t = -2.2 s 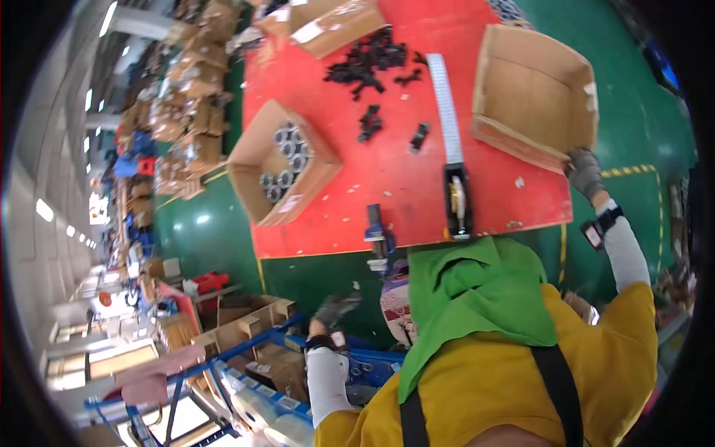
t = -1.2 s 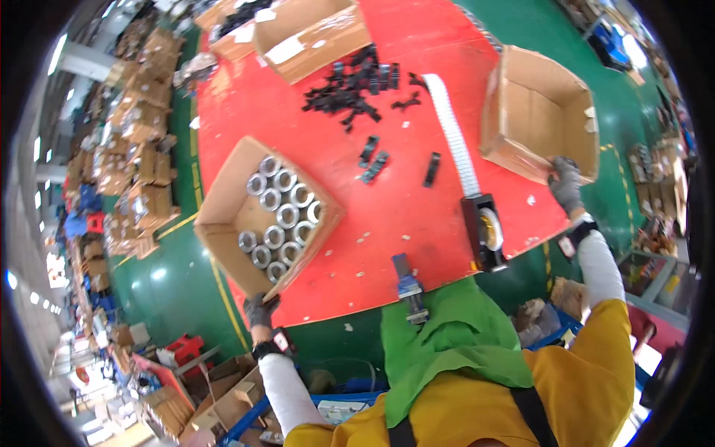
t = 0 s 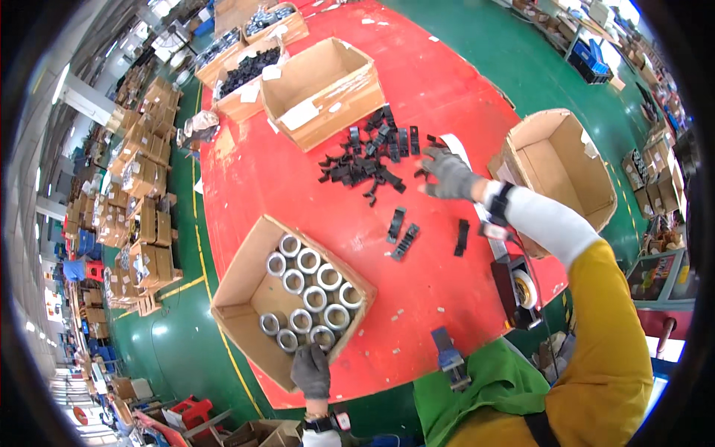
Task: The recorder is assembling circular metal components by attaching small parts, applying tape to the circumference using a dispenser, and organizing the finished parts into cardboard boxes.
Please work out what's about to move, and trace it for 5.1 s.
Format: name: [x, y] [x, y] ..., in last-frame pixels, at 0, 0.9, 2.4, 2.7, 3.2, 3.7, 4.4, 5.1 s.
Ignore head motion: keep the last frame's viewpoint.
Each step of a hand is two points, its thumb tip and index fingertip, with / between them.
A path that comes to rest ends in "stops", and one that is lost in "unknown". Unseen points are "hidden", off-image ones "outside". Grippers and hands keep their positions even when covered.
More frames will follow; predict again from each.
pile of black plastic clips: [366, 154] [385, 189] [396, 233] [405, 241] stops
white label strip: [460, 154] [460, 154] [460, 154] [460, 154] [460, 154] [471, 186] [475, 199] [475, 199]
left hand: [315, 349]/[316, 350] [315, 350]/[316, 353] [320, 351]/[321, 352] [309, 347]/[311, 356] [304, 346]/[307, 350] [303, 349]/[305, 350] [315, 304]/[306, 300] [294, 273]/[300, 257]
right hand: [425, 187]/[422, 162] [390, 186]/[388, 169] [361, 194]/[358, 175] [446, 191]/[435, 179] [467, 132]/[464, 124] [460, 130]/[472, 120] [552, 228]/[548, 213] [397, 335]/[375, 338]

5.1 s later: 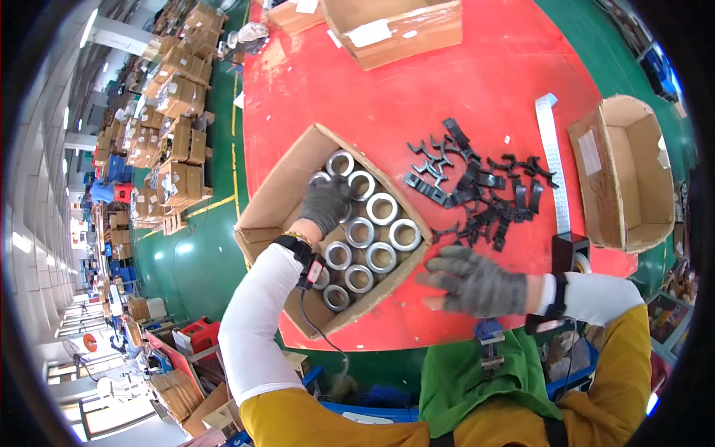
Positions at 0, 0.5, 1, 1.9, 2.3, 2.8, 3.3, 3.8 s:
cardboard box for metal rings: [332, 229] [333, 231] [337, 230] [308, 220] stops
bunch of four metal rings: [341, 182] [346, 190] [289, 203] [412, 289] stops
bunch of four metal rings: hidden hidden [349, 231] [349, 231] [349, 231] [347, 205] [330, 203] [357, 370]
left hand: [339, 202]/[348, 184] [353, 200]/[363, 190] [285, 227]/[300, 198] [420, 299]/[422, 289] [326, 271]/[331, 249] [351, 228]/[369, 204] [338, 214]/[351, 194] [357, 373]/[354, 354]
right hand: [449, 296]/[427, 296] [412, 295]/[407, 279] [391, 265]/[394, 253] [456, 247]/[452, 238] [472, 246]/[470, 241] [495, 259]/[490, 253] [500, 263]/[496, 258] [487, 274]/[484, 270]

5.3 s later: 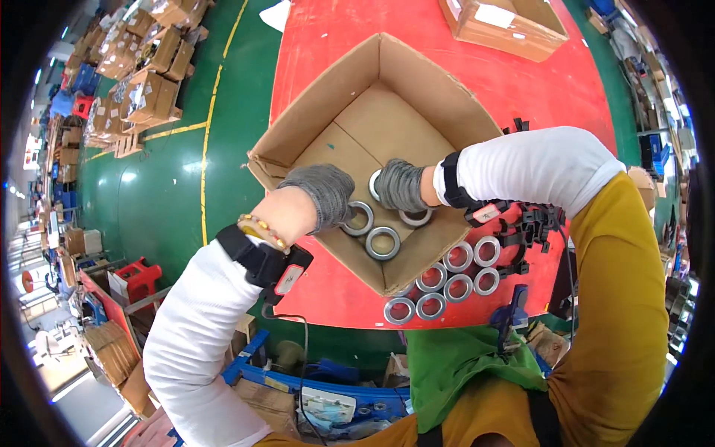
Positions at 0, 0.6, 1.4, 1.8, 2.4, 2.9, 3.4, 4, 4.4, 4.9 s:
pair of metal rings: [400, 199] [515, 168] [550, 267] [491, 286] [457, 273] [462, 270] [476, 273] stops
silver metal ring: hidden [348, 183] [358, 187] [379, 144] [423, 285] [426, 278] [444, 281] stops
silver metal ring: hidden [368, 247] [363, 229] [386, 196] [398, 327] [412, 315] [433, 317] [469, 369] [492, 385] [500, 384]
left hand: [345, 213]/[337, 203] [350, 224]/[343, 207] [356, 223]/[350, 210] [365, 180]/[377, 168] [403, 314]/[408, 298] [417, 297]/[417, 274] [404, 315]/[423, 297] [455, 359]/[455, 346] [481, 381]/[468, 374] [485, 377]/[487, 365]
right hand: [397, 195]/[395, 191] [521, 187]/[525, 153] [549, 289]/[555, 261] [492, 298]/[495, 281] [456, 273]/[459, 266] [462, 278]/[464, 256] [503, 263]/[506, 244] [516, 355]/[523, 358] [476, 376]/[489, 350] [494, 379]/[490, 357]

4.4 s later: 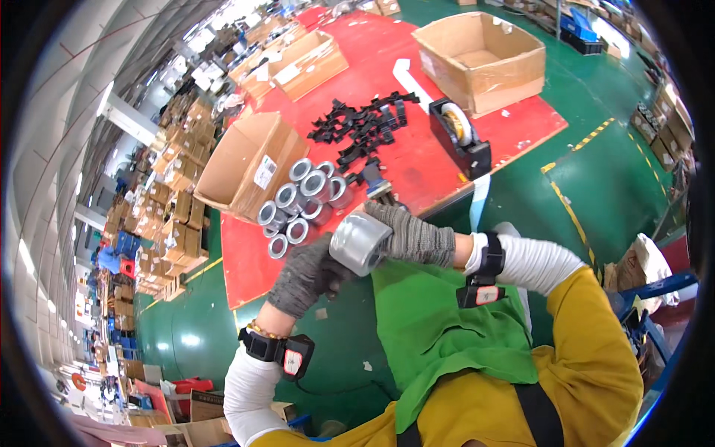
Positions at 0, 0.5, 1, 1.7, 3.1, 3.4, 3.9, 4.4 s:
silver metal ring: [361, 242] [394, 246] [365, 197] [379, 199] stops
left hand: [337, 242]/[346, 260] [399, 269]/[371, 243] [367, 213]/[343, 189] [387, 216]/[366, 194] [490, 219]/[472, 199] [488, 226]/[483, 223] [493, 239]/[493, 226] [492, 234]/[492, 220]
right hand: [360, 259]/[349, 219] [395, 254]/[376, 236] [421, 261]/[425, 224] [403, 266]/[408, 257] [462, 171]/[484, 147] [456, 158]/[478, 140] [502, 217]/[505, 205] [499, 221]/[503, 212]

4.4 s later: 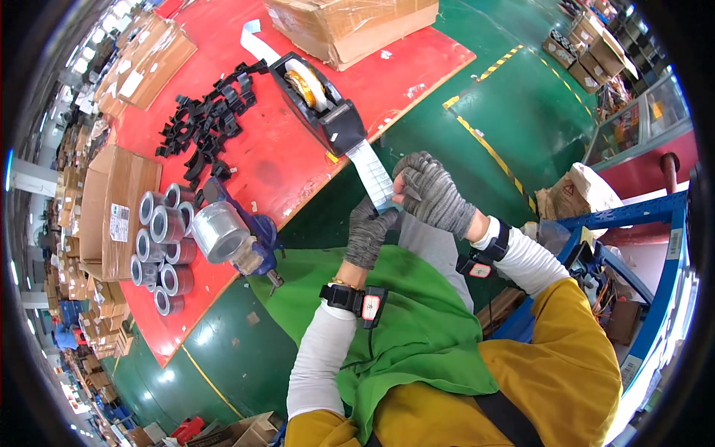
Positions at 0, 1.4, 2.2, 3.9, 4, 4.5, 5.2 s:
black plastic clip: hidden hidden [159, 158] [186, 237] [183, 239] [194, 232] [194, 232]
left hand: [395, 214]/[392, 194] [175, 242]/[174, 235] [166, 196]/[174, 199] [172, 256]/[178, 245] [166, 255]/[172, 244] [159, 256]/[182, 252] [321, 128]/[366, 127]
right hand: [400, 200]/[403, 189] [422, 209]/[430, 199] [362, 196]/[372, 189] [210, 202]/[211, 190] [200, 206]/[202, 194] [252, 157]/[262, 153] [335, 100]/[340, 88]

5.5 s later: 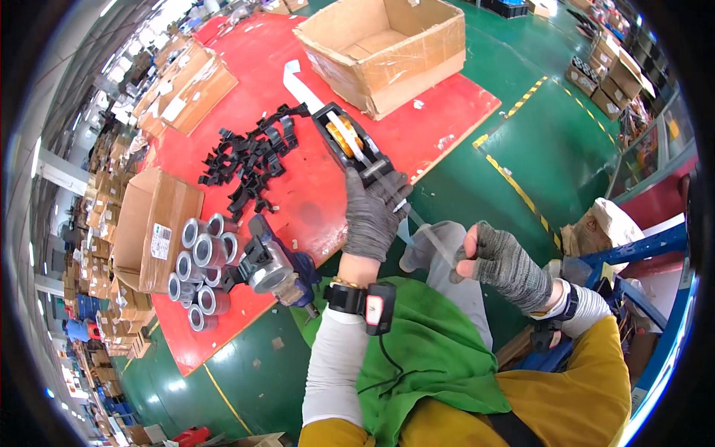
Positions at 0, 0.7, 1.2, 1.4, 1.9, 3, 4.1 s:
strip of clear tape: [427, 231] [430, 247] [436, 245] [430, 260] [272, 319] [285, 284] [298, 289]
left hand: [346, 169]/[399, 173] [369, 160]/[396, 170] [390, 184]/[394, 181] [405, 205]/[410, 195] [159, 291]/[233, 243] [195, 252]/[247, 229] [330, 311]/[341, 314]
right hand: [462, 268]/[471, 262] [461, 284]/[468, 278] [456, 280]/[463, 275] [460, 298]/[469, 286] [349, 384]/[339, 371] [348, 358]/[340, 340] [285, 304]/[286, 295]

